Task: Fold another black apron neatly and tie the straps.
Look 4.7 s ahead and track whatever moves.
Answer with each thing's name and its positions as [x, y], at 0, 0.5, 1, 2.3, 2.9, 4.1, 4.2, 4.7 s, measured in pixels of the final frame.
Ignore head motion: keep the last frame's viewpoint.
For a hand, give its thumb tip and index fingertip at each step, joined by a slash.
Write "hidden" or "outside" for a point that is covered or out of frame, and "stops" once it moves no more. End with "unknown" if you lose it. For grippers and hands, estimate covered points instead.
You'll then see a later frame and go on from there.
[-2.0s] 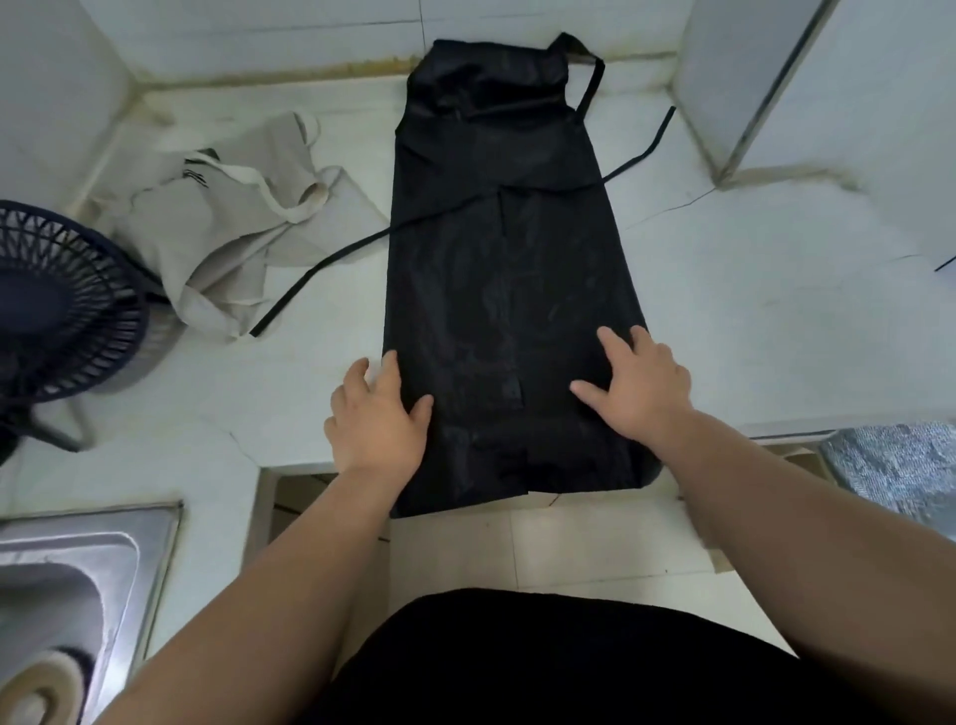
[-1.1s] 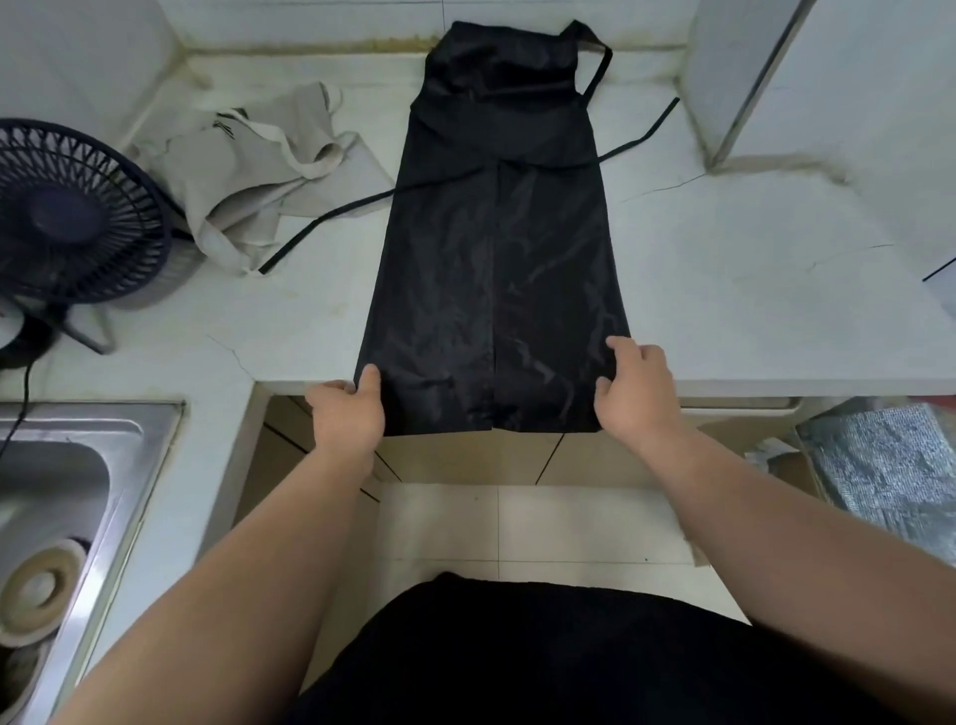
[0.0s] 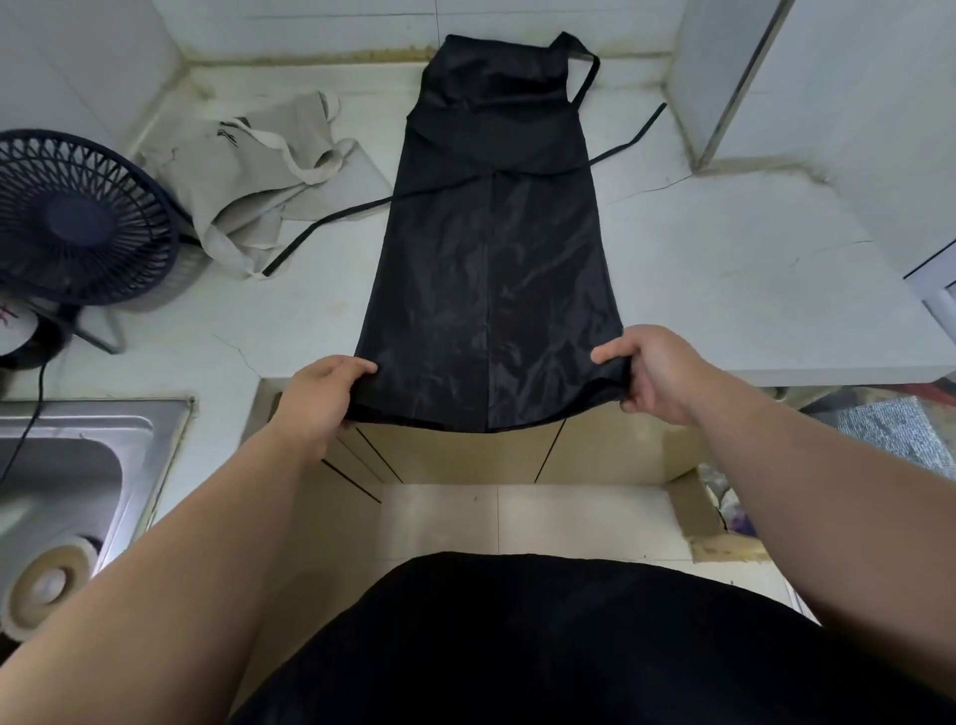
black apron with yellow print: [491, 242] [488, 214] [492, 205] [492, 214] [497, 198] [499, 194] stops
left hand: [368, 365]/[377, 369] [367, 328]/[367, 357] [366, 314]/[360, 355] [393, 373]/[409, 330] [379, 294]/[374, 308] [509, 324]/[517, 289] [513, 328]/[515, 292] [450, 329]/[441, 276]
right hand: [602, 362]/[603, 355] [592, 332]/[595, 350] [600, 327]/[626, 357] [580, 367]/[570, 336] [606, 304]/[624, 328] [526, 303]/[539, 288] [514, 312]/[521, 294] [533, 307]/[551, 287]

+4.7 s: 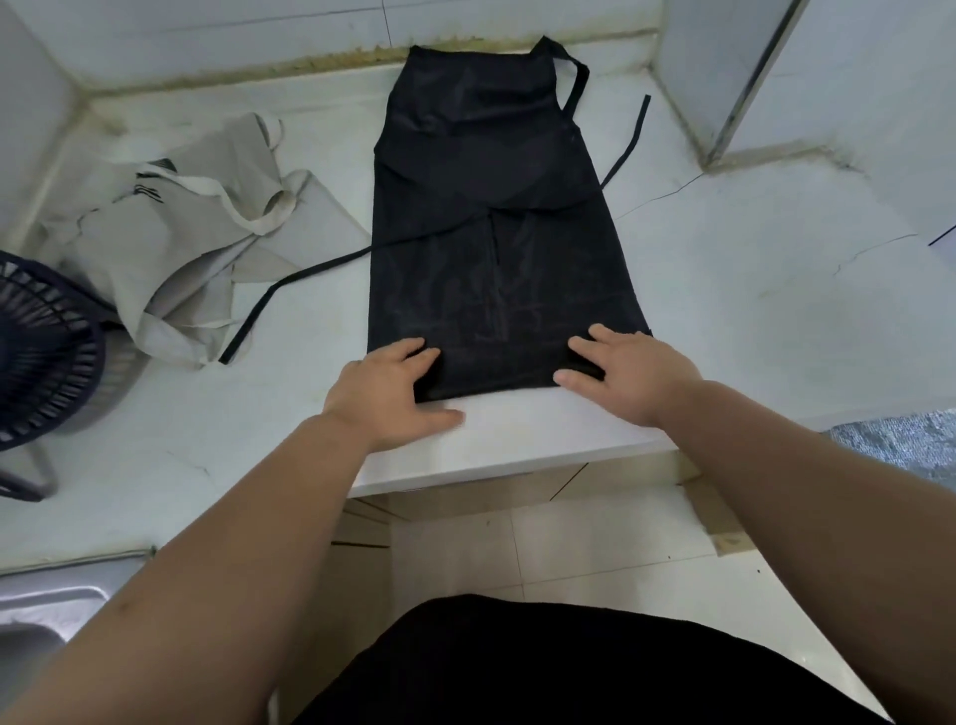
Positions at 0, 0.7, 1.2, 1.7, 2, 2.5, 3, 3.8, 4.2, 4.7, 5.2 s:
black apron with yellow print: [493, 232] [492, 203] [491, 200] [485, 206] [486, 215] [482, 214] [481, 210] [472, 219] [471, 222] [469, 221] [476, 216]
left hand: [460, 408]/[437, 338] [379, 312]/[370, 328] [514, 344]/[499, 300] [446, 327]/[445, 340] [443, 292]/[425, 316] [515, 311]/[499, 275] [496, 297]/[469, 271] [446, 317]/[397, 293] [448, 325]/[461, 268] [419, 304]/[369, 274] [512, 344]/[466, 288]
right hand: [556, 372]/[567, 334] [627, 309]/[631, 303] [525, 342]/[529, 300] [543, 305]/[578, 314] [581, 268]/[579, 274] [523, 289]/[522, 262] [530, 291]/[528, 253] [532, 295]/[535, 256] [550, 268]/[516, 221] [558, 249]/[595, 216] [533, 304]/[530, 284]

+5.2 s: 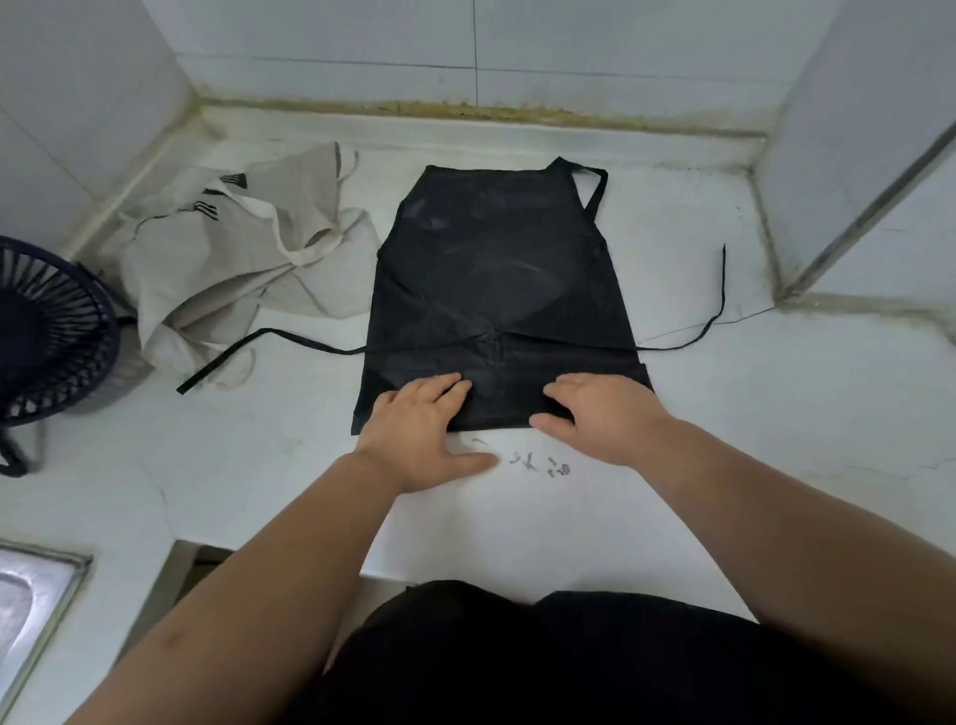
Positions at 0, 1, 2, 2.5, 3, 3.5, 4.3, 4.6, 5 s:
black apron with yellow print: [497, 303] [489, 272] [486, 267] [484, 264] [481, 289] [482, 286] [486, 255] stops
left hand: [496, 449]/[471, 371] [398, 349]/[393, 352] [478, 354]/[473, 311] [467, 360]/[471, 321] [438, 309]/[434, 305] [473, 348]/[470, 303] [441, 273]/[440, 286] [455, 250]/[457, 240] [493, 298]/[491, 248]
right hand: [531, 413]/[541, 383] [608, 340]/[616, 342] [600, 296]/[630, 301] [510, 326]/[524, 331] [559, 299]/[565, 294] [498, 341]/[523, 299] [536, 294]/[543, 296] [536, 255]/[555, 259] [498, 291]/[528, 253]

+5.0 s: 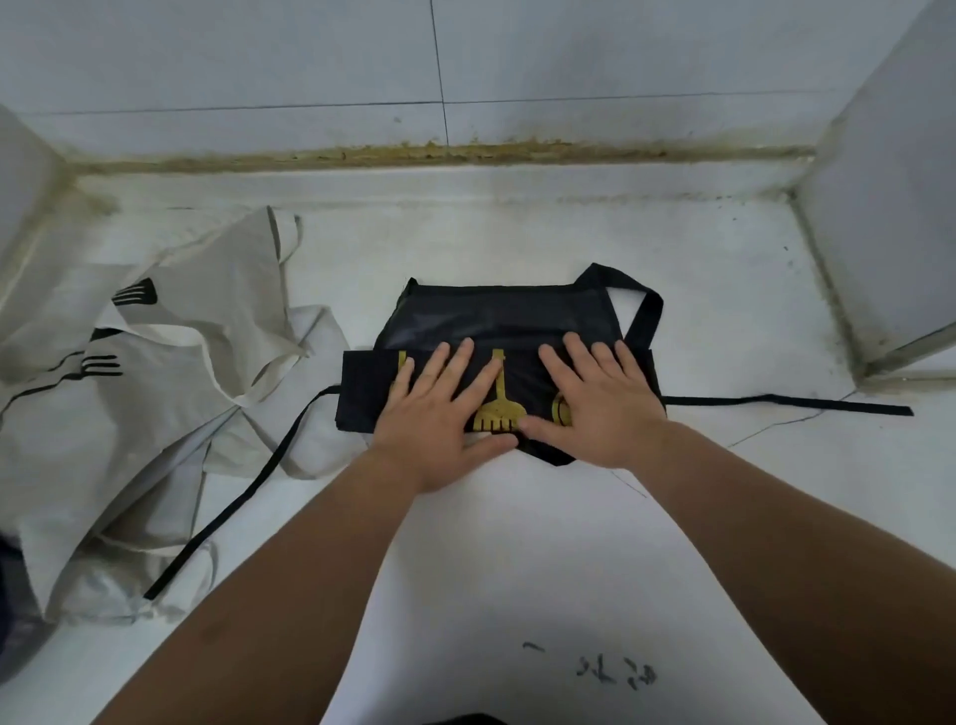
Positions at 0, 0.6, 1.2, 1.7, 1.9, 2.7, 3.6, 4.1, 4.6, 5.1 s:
black apron with yellow print: [502, 363] [525, 426] [553, 207] [533, 525] [543, 551] [540, 529] [532, 559] [531, 557] [524, 557] [544, 559]
left hand: [514, 432]/[497, 350] [449, 439]/[463, 439] [392, 254]/[453, 203] [463, 590]/[483, 523] [480, 617]/[486, 527] [492, 507]/[457, 482] [444, 558]/[413, 484] [270, 592]/[276, 581] [378, 585]/[341, 603] [430, 587]/[445, 540]
right hand: [519, 417]/[541, 341] [599, 436]/[594, 447] [695, 249]/[642, 178] [627, 571]/[574, 511] [623, 605]/[582, 529] [591, 491]/[636, 465] [598, 554]/[626, 474] [565, 576]/[523, 502] stops

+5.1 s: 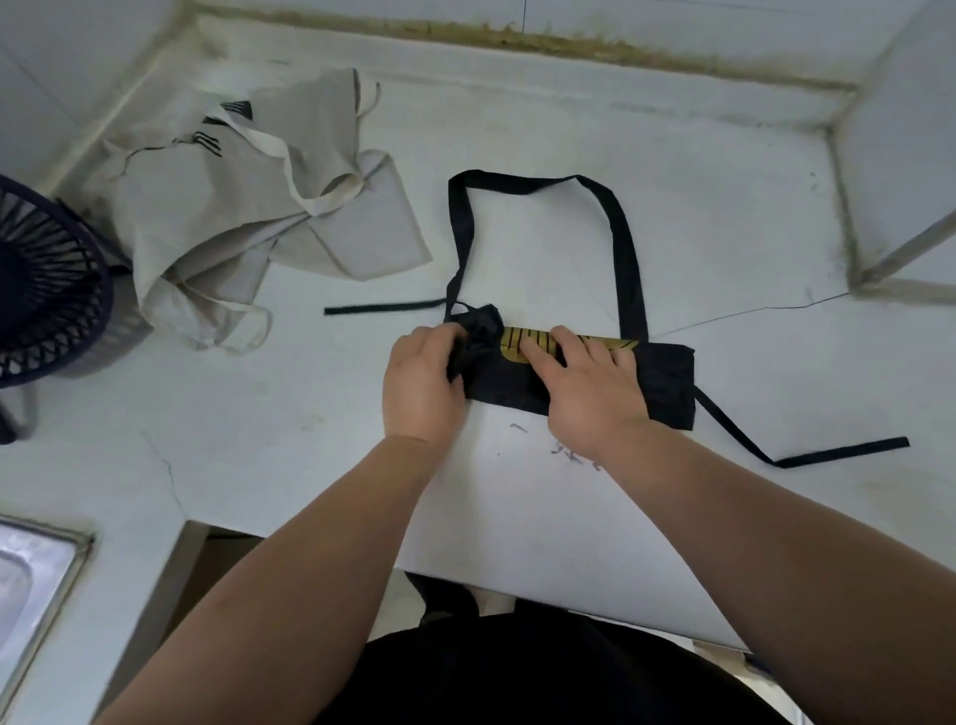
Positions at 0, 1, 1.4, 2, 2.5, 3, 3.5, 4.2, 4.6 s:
black apron with yellow print: [541, 374] [585, 354] [579, 353] [550, 356] [552, 356] [534, 355] [538, 350] [529, 354] [528, 354]
left hand: [441, 376]/[460, 342] [515, 360]/[518, 327] [515, 358]/[523, 325] [527, 355]/[533, 338] [550, 360]/[547, 350] [525, 329]/[517, 338] [527, 322]/[526, 330] [528, 317]/[539, 334] [537, 312]/[538, 342]
right hand: [558, 390]/[525, 328] [659, 352]/[725, 371] [642, 350]/[653, 338] [582, 353]/[574, 337] [569, 376]/[568, 347] [535, 345]/[531, 357] [518, 370]/[524, 360] [536, 313]/[528, 329] [523, 327]/[529, 342]

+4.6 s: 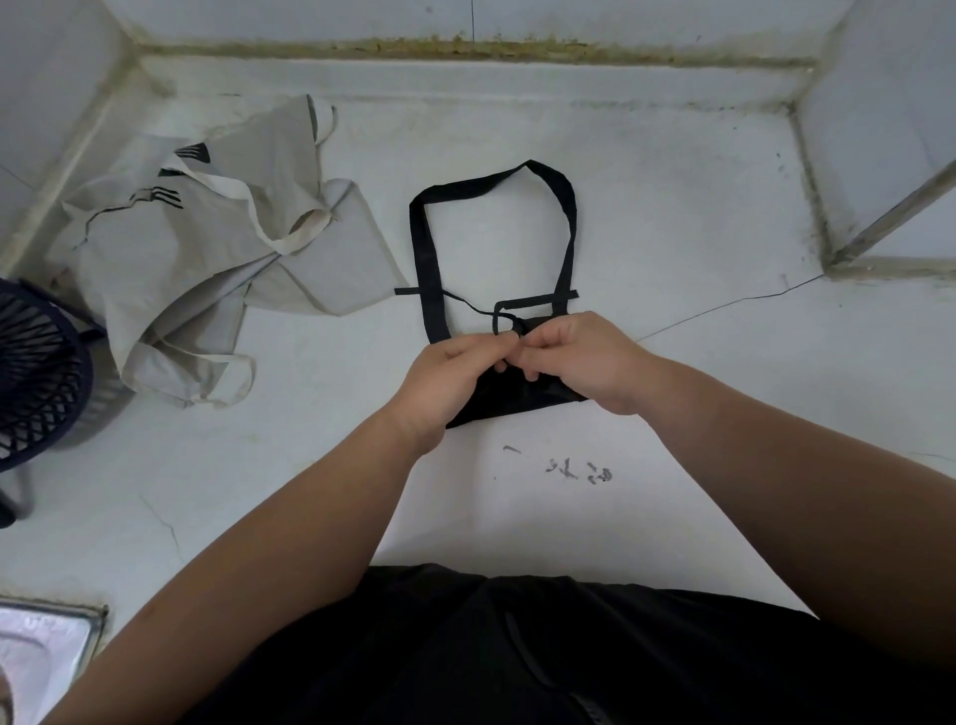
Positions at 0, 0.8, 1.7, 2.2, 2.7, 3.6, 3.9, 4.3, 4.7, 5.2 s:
black apron with yellow print: [511, 378] [509, 377] [516, 369] [519, 369] [523, 360] [534, 350] [525, 352] [520, 352] [514, 350] [514, 338]
left hand: [515, 335]/[519, 369] [503, 340]/[514, 339] [473, 336]/[477, 352] [462, 355]/[478, 365] [424, 364]/[444, 364] [532, 366]/[507, 339] [510, 353]/[506, 350] [486, 339]/[492, 336] [465, 342]/[437, 346] [442, 324]/[437, 338]
right hand: [503, 351]/[511, 366] [514, 345]/[500, 349] [530, 360]/[554, 375] [544, 326]/[555, 343] [600, 339]/[605, 362] [551, 324]/[565, 353] [531, 334]/[549, 357] [544, 344]/[524, 344] [564, 327]/[586, 366] [582, 312]/[566, 308]

